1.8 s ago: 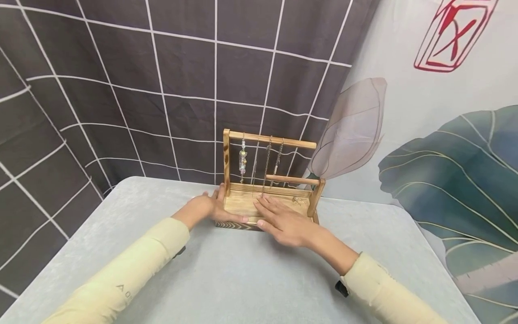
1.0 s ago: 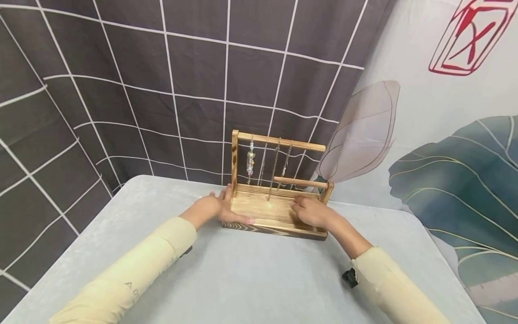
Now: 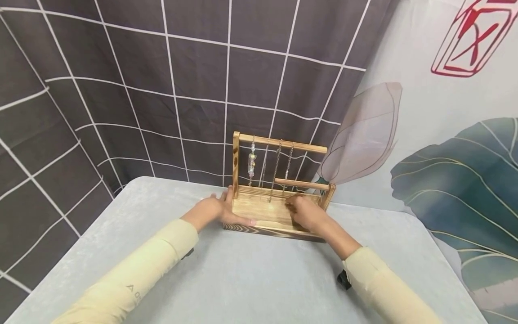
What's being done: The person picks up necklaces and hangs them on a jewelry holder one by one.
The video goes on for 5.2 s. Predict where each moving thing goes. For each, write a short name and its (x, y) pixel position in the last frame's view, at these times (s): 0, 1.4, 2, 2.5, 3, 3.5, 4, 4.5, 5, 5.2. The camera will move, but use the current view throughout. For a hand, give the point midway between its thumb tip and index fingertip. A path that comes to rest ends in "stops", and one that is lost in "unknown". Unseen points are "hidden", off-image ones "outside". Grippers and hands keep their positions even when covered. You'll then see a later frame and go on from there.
right hand: (292, 209) (291, 211) (295, 198) (296, 193) (292, 191) (295, 190) (292, 197) (292, 196) (286, 207) (287, 208)

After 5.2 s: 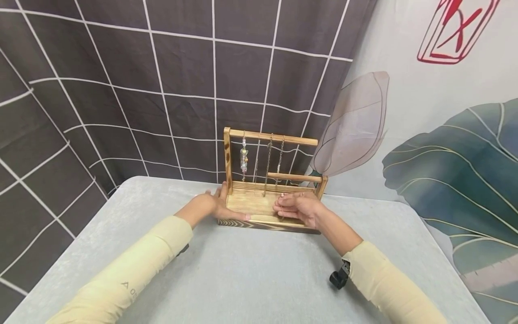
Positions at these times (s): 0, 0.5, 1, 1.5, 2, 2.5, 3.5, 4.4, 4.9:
right hand: (280, 202) (283, 199) (281, 200) (285, 195) (284, 197) (283, 195) (283, 200) (300, 206) (305, 203)

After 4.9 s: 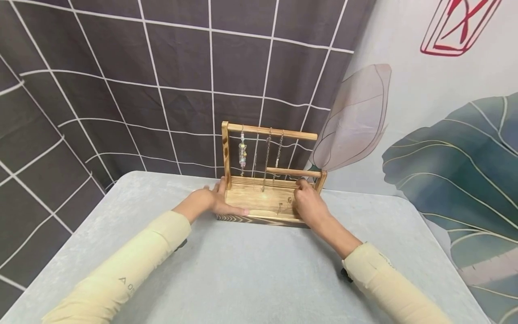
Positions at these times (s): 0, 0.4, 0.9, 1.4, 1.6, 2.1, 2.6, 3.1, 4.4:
thin metal chain necklace: (284, 204) (285, 205) (288, 203) (287, 200) (280, 196) (288, 193) (292, 167) (325, 156) (316, 161)
right hand: (304, 198) (299, 204) (293, 199) (294, 190) (292, 193) (290, 180) (302, 149) (325, 113) (306, 120)

